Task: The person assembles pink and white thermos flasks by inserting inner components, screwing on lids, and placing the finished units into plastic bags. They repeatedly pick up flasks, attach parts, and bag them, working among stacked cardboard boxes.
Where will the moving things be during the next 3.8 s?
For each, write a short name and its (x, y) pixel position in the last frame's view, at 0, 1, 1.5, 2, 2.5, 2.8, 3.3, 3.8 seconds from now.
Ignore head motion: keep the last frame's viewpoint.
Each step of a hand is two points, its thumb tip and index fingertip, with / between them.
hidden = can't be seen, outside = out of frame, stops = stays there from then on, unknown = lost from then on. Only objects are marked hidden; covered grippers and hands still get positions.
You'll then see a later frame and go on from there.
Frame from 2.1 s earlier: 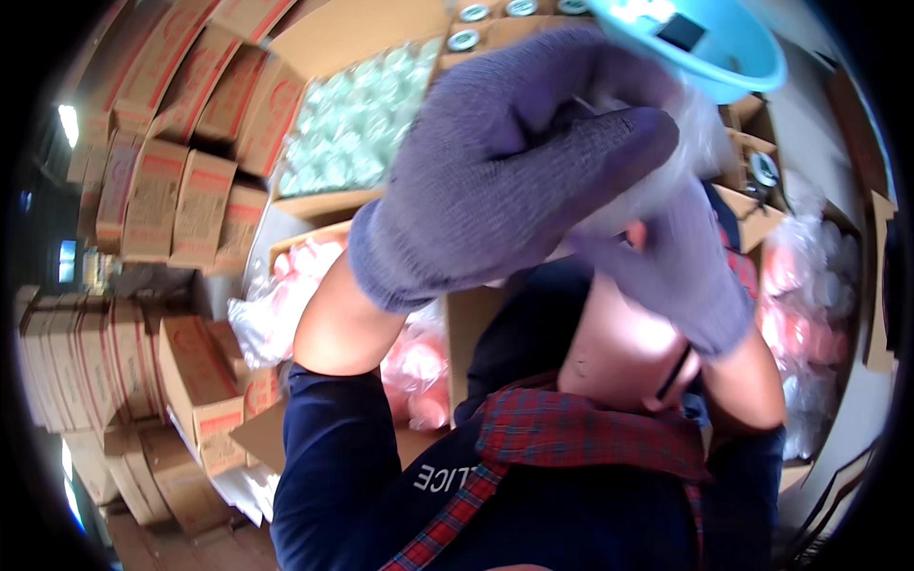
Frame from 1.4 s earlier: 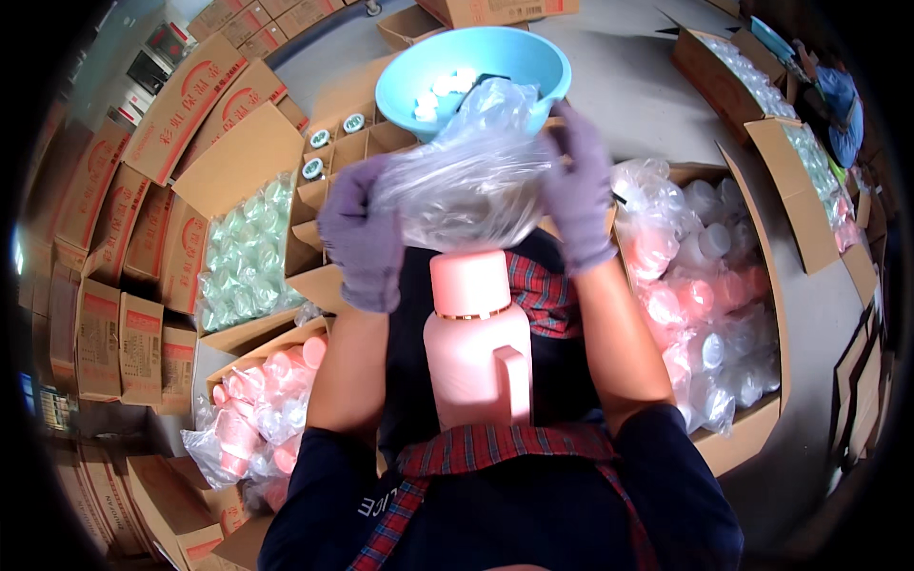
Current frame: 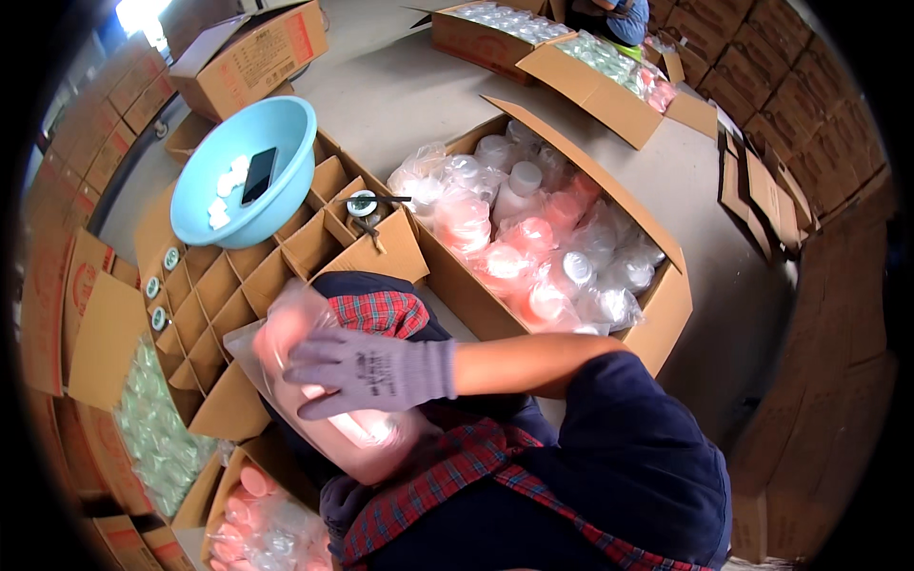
pink thermos flask: (343, 400) (521, 223) hidden hidden hidden hidden hidden hidden
clear plastic bag: (297, 354) (507, 222) hidden hidden hidden hidden hidden hidden
left hand: (369, 499)/(366, 486) (356, 413)/(353, 399) (310, 456)/(278, 451) (377, 510)/(352, 510) (399, 536)/(377, 533) (405, 550)/(376, 565) (424, 554)/(422, 563) (431, 565)/(440, 569)
right hand: (342, 406)/(321, 400) (486, 201)/(490, 200) (488, 184)/(486, 168) (456, 171)/(453, 150) (289, 278)/(264, 260) (269, 338)/(244, 333) (285, 423)/(256, 427) (299, 404)/(271, 411)

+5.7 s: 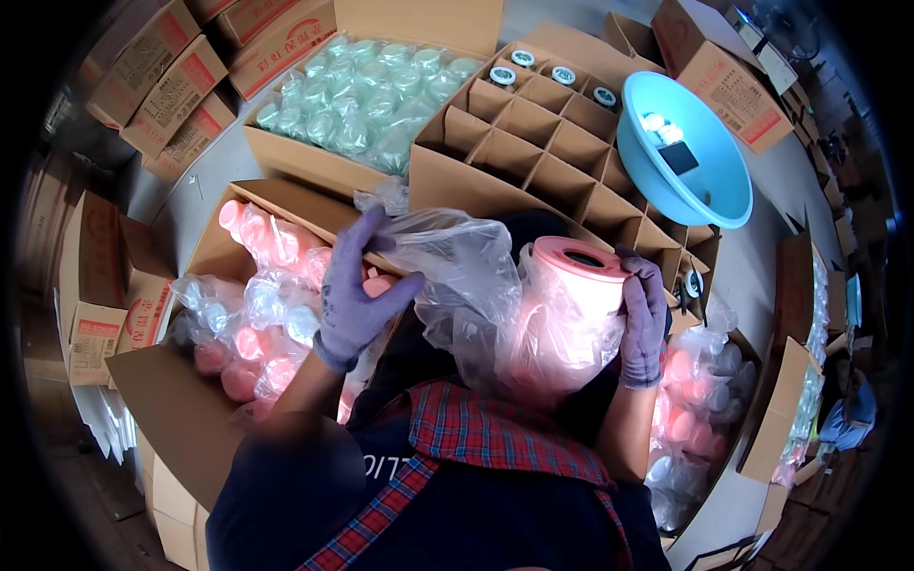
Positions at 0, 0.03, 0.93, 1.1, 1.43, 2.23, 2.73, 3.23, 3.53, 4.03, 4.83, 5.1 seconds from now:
pink thermos flask with handle: (564, 321) (566, 324) (562, 334) (580, 318) (591, 315) (581, 319) (578, 321) (572, 325) (574, 328) (573, 324) (602, 320) (660, 312)
crumpled clear plastic bag: (454, 271) (459, 274) (436, 311) (438, 309) (456, 336) (402, 295) (386, 317) (187, 267) hidden hidden hidden hidden
clear plastic bag: (557, 347) (559, 350) (530, 335) (521, 346) (523, 374) (566, 349) (545, 357) (525, 360) (524, 362) (515, 364) (515, 361) (278, 316)
pink round base cap: (580, 258) (582, 262) (612, 269) (623, 273) (619, 269) (616, 266) (617, 268) (614, 262) (617, 262) (616, 264) (672, 270) (731, 276)
left hand: (432, 292)/(420, 253) (441, 283)/(429, 242) (395, 300)/(411, 266) (419, 322)/(427, 245) (421, 329)/(421, 312) (410, 322)/(418, 309) (356, 306)/(358, 294) (202, 271)/(187, 270) (314, 381)/(314, 366) (325, 374)/(323, 361) (458, 379)/(462, 362) (253, 324)/(257, 314)
right hand: (625, 281)/(622, 266) (625, 282)/(625, 262) (587, 302)/(602, 254) (509, 337)/(518, 265) (509, 336)/(512, 312) (447, 349)/(463, 288) (453, 385)/(453, 344) (569, 339)/(600, 286) (613, 322)/(645, 279) (620, 350)/(648, 310) (681, 288)/(681, 276) (729, 311)/(742, 292)

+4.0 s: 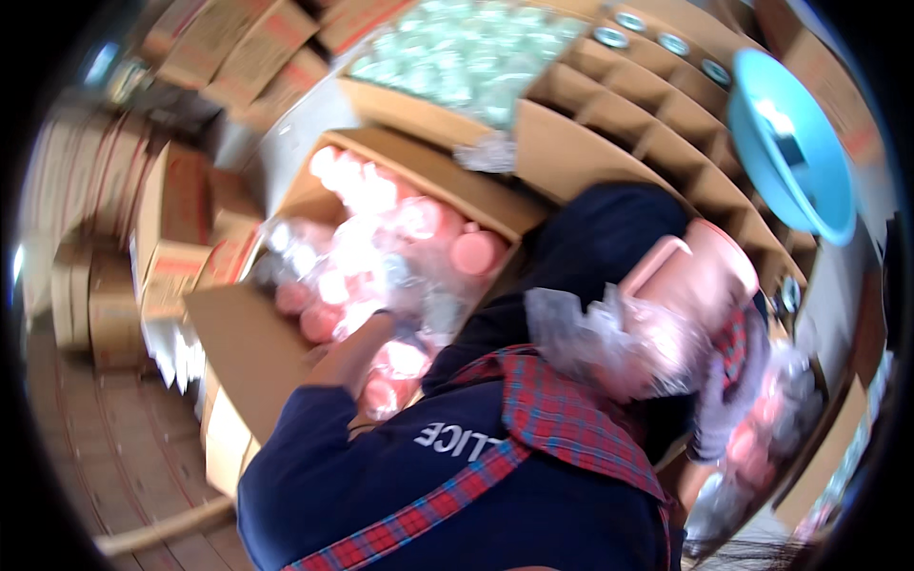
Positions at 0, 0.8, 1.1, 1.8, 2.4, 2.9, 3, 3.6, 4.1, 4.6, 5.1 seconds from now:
pink thermos flask with handle: (671, 311) (697, 314) (754, 318) (688, 328) (700, 331) (698, 332) (693, 327) (701, 322) (700, 317) (687, 307) (683, 295)
clear plastic bag: (607, 343) (606, 343) (364, 260) (417, 282) (395, 275) stops
pink round base cap: (724, 254) (773, 275) (826, 297) (763, 294) (774, 298) (770, 300) (764, 295) (745, 270) (743, 267) (723, 262) (758, 155)
left hand: (408, 321)/(409, 308) (545, 348)/(552, 330) (339, 264)/(344, 255) (377, 292)/(401, 277) (398, 335)/(390, 311) (417, 362)/(413, 325) (415, 353)/(410, 318) (697, 346)/(700, 267) (692, 260)/(707, 204) (693, 178)/(700, 172) (734, 155)/(737, 133)
right hand: (715, 350)/(750, 312) (781, 296)/(783, 283) (820, 334)/(834, 317) (783, 322)/(772, 315) (794, 330)/(781, 325) (789, 334)/(781, 326) (785, 331)/(779, 323) (751, 280)/(761, 264) (759, 322)/(775, 285) (753, 326)/(767, 281) (762, 206)/(795, 160)

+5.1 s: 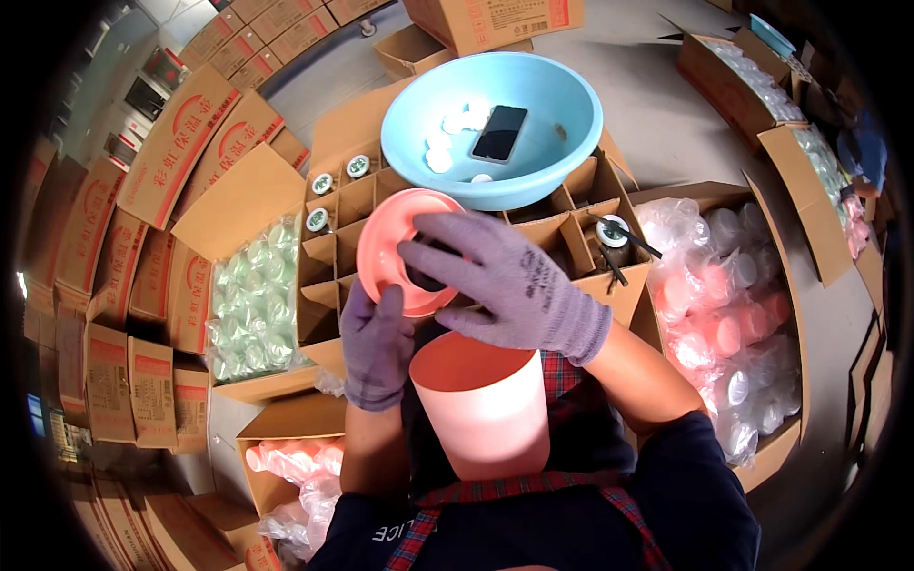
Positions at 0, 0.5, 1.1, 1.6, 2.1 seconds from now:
pink round base cap: (413, 253) (413, 244) (397, 251) (381, 269) (377, 281)
left hand: (396, 284)/(395, 246) (410, 283)/(392, 236) (381, 272)/(376, 246) (359, 283)/(364, 264) (331, 225)/(315, 209)
right hand: (450, 290)/(424, 226) (437, 275)/(437, 209) (429, 221)/(443, 205) (400, 271)/(392, 229) (438, 261)/(436, 236)

